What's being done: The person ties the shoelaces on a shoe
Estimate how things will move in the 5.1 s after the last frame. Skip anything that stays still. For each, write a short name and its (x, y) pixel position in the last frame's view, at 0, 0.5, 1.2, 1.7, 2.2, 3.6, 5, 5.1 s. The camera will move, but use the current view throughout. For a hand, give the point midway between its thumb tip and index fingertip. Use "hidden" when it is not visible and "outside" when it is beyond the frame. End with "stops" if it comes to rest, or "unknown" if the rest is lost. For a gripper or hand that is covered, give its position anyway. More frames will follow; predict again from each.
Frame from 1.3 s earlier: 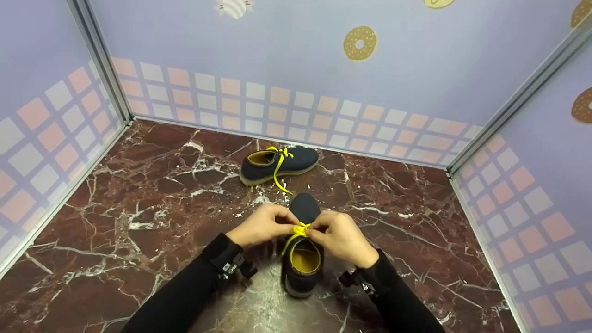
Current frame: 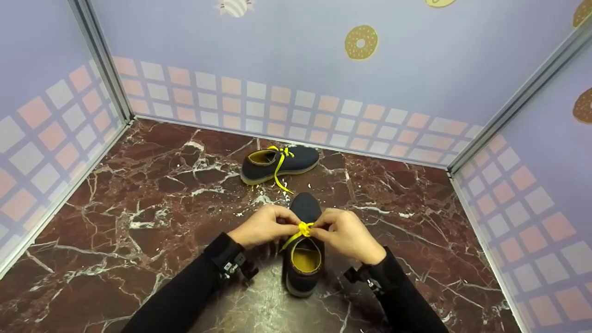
right hand: (307, 228) (308, 221) (306, 222) (310, 221) (311, 220) (311, 217) (310, 222) (310, 223)

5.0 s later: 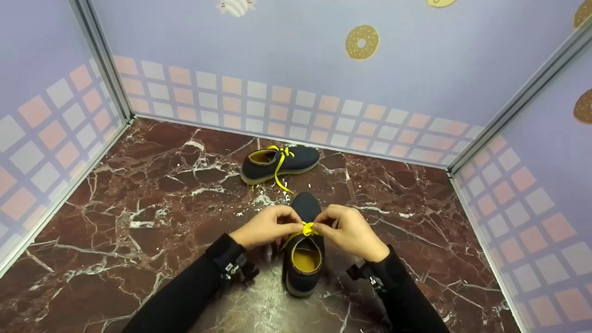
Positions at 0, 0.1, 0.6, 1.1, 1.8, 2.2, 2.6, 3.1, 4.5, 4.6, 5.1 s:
right hand: (310, 222) (310, 222) (309, 224) (313, 231) (316, 235) (318, 236) (316, 236) (312, 234) (311, 235) (312, 235) (318, 236)

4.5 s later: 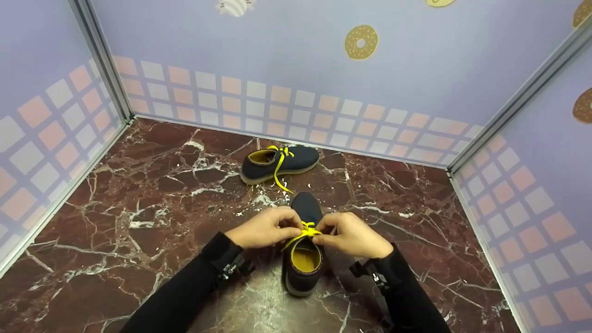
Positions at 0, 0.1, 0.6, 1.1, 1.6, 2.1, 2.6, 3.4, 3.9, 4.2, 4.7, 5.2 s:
right hand: (311, 235) (311, 235) (317, 235) (322, 237) (318, 238) (318, 229) (320, 235) (318, 226) (321, 235) (319, 236) (320, 233) (324, 236)

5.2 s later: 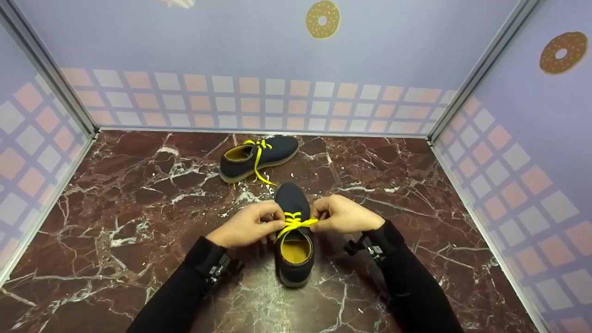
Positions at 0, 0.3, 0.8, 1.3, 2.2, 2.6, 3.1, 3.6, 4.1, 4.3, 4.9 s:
right hand: (312, 224) (311, 224) (304, 220) (307, 223) (305, 220) (302, 215) (305, 213) (306, 212) (306, 219) (307, 219) (310, 222)

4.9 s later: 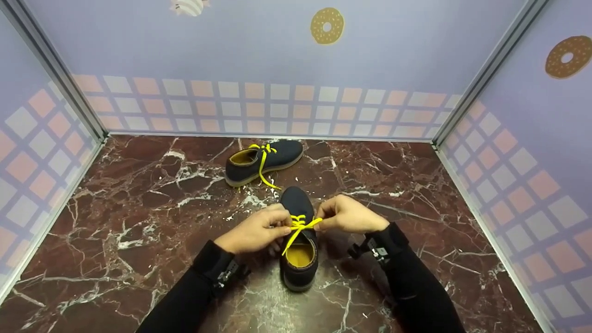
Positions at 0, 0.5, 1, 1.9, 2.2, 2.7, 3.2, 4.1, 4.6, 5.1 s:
dark navy shoe with yellow laces: (298, 239) (299, 239) (299, 240) (302, 236) (312, 227) (340, 196) (372, 182) (414, 175) (426, 174) (428, 173)
left hand: (287, 228) (286, 228) (289, 222) (287, 231) (297, 219) (332, 208) (368, 209) (406, 202) (402, 208) (398, 208)
right hand: (314, 225) (314, 224) (313, 235) (319, 232) (330, 219) (357, 193) (387, 179) (427, 175) (440, 174) (440, 171)

